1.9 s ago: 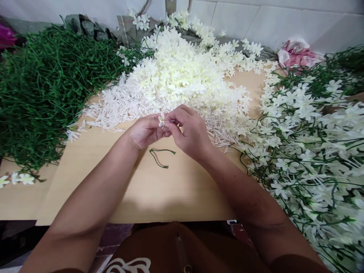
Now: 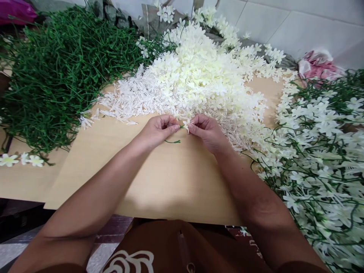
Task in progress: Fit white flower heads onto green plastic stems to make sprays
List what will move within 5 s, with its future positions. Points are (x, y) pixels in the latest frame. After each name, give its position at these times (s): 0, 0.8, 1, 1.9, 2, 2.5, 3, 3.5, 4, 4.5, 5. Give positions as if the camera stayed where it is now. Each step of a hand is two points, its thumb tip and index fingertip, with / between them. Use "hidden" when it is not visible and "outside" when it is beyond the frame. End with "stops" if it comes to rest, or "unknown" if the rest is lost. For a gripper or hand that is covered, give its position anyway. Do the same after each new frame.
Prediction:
forked green plastic stem: (171, 142) (171, 139) (171, 137) (173, 138) (173, 138) (173, 138) (176, 136) (173, 143) (149, 152) (141, 137) (140, 133)
small white flower head: (187, 125) (178, 131) (180, 125) (179, 129) (179, 128) (179, 127) (183, 121) (181, 128) (167, 139) (150, 121) (177, 133)
left hand: (184, 129)/(176, 128) (188, 127)/(176, 129) (188, 126)/(176, 130) (189, 128)/(176, 129) (188, 129)/(177, 129) (190, 129)/(177, 129) (188, 124)/(176, 128) (191, 128)/(177, 137) (172, 141)/(163, 146) (145, 110)/(145, 116) (178, 114)/(179, 110)
right hand: (187, 126)/(192, 129) (178, 133)/(185, 132) (183, 127)/(185, 131) (178, 131)/(186, 133) (179, 131)/(186, 132) (180, 129)/(187, 131) (182, 125)/(187, 127) (181, 131)/(186, 130) (175, 132)/(181, 128) (168, 103)/(166, 106) (181, 116)/(182, 111)

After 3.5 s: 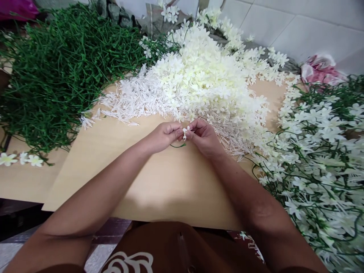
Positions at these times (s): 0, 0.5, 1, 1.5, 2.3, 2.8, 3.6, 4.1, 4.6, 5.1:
forked green plastic stem: (176, 146) (151, 155) (142, 138) (142, 134) (141, 128) hidden hidden hidden hidden (152, 113)
small white flower head: (185, 133) (170, 143) (153, 124) (181, 138) (181, 138) (181, 138) (181, 138) hidden hidden hidden
small white flower head: hidden hidden hidden hidden hidden (184, 110) (185, 117) (173, 136) (176, 131) (180, 128)
left hand: (195, 131)/(179, 140) (174, 144)/(165, 148) (147, 111)/(147, 118) (181, 116)/(182, 112) (178, 117)/(183, 116) (183, 106)/(180, 107) (191, 116)/(183, 120) (153, 133)/(156, 134) (143, 132)/(148, 134) (150, 113)/(151, 112)
right hand: (184, 135)/(189, 132) (178, 135)/(183, 130) (171, 104)/(168, 107) (184, 118)/(185, 114) (196, 115)/(198, 114) (195, 112)/(195, 115) (189, 118)/(189, 124) (171, 136)/(176, 135) (175, 132)/(180, 127) (180, 128)/(184, 126)

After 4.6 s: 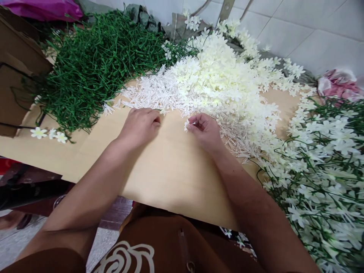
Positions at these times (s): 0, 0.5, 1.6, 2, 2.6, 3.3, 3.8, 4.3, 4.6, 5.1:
forked green plastic stem: hidden (167, 106) (174, 145) (173, 147) (174, 146) (175, 147) (177, 143) hidden hidden hidden
left hand: (156, 124)/(160, 126) (166, 105)/(166, 105) (188, 129)/(179, 133) (183, 132)/(178, 135) (187, 127)/(180, 135) (188, 130)/(177, 139) (189, 123)/(181, 135) (186, 125)/(186, 134) (184, 127)/(183, 136) (180, 117)/(184, 117)
right hand: (185, 126)/(190, 123) (192, 120)/(194, 121) (181, 132)/(190, 130) (180, 136)/(188, 134) (184, 131)/(190, 130) (180, 137)/(189, 134) (182, 131)/(191, 129) unknown

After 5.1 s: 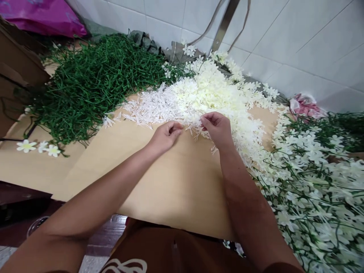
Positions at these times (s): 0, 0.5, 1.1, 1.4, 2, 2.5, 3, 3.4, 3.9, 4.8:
small white flower head: hidden hidden (180, 128) (182, 128) (182, 129) (182, 128) (181, 132) (180, 130) (178, 128) (172, 125)
left hand: (181, 130)/(184, 130) (183, 110)/(184, 111) (183, 128)/(177, 128) (183, 128)/(177, 128) (186, 130)/(177, 129) (183, 129)/(176, 129) (189, 131)/(181, 132) (185, 130)/(177, 128) (182, 130)/(177, 128) (178, 126)/(175, 126)
right hand: (199, 118)/(202, 120) (195, 124)/(199, 122) (194, 127)/(196, 127) (185, 127)/(189, 128) (183, 129)/(185, 130) (186, 127)/(189, 125) (183, 129)/(185, 129) (180, 129)/(185, 128) (176, 133)/(184, 129) (176, 138)/(172, 143)

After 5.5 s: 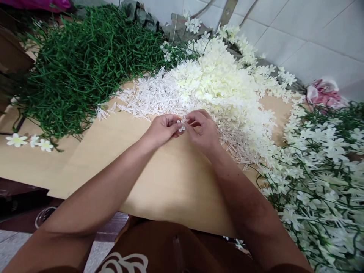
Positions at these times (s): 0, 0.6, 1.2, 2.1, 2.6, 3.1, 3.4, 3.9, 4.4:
right hand: (185, 125)/(184, 123) (189, 122)/(188, 125) (189, 122)/(186, 124) (188, 121)/(190, 123) (184, 123)/(187, 130) (188, 118)/(189, 127) (184, 125)/(184, 128) (187, 125)/(188, 131) (185, 127)/(187, 131)

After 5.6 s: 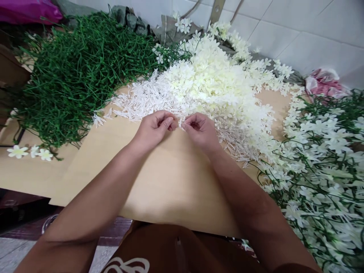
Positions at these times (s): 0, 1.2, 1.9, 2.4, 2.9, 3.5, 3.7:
small white flower head: (182, 123) (205, 117) (199, 122) (198, 121) (197, 122) (196, 118) (193, 120)
left hand: (176, 120)/(177, 120) (180, 105)/(181, 105) (112, 93)/(112, 90) (103, 97)/(104, 95) unknown
right hand: (179, 124)/(185, 126) (207, 114)/(209, 113) (202, 118)/(205, 117) (200, 119)/(203, 118) (202, 118)/(203, 117) (198, 120)/(198, 118) (196, 120)/(195, 119)

